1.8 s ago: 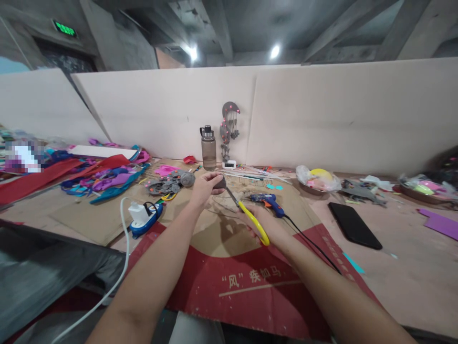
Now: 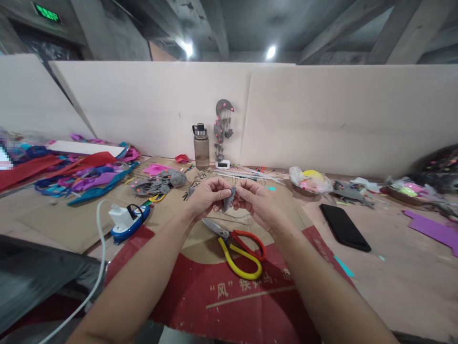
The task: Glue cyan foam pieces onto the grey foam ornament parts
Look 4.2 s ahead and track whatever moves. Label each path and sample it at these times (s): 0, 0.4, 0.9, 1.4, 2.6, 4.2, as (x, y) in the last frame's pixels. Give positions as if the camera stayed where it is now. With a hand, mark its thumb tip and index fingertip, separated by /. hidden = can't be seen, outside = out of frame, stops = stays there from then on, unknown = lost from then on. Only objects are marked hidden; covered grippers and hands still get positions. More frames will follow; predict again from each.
small grey foam ornament piece: (229, 198) (229, 198) (230, 192) (233, 194) (232, 192) (221, 193)
right hand: (235, 186)/(238, 193) (233, 189)/(237, 189) (236, 187)/(241, 183) (238, 186)/(240, 190) (237, 188)/(238, 195) unknown

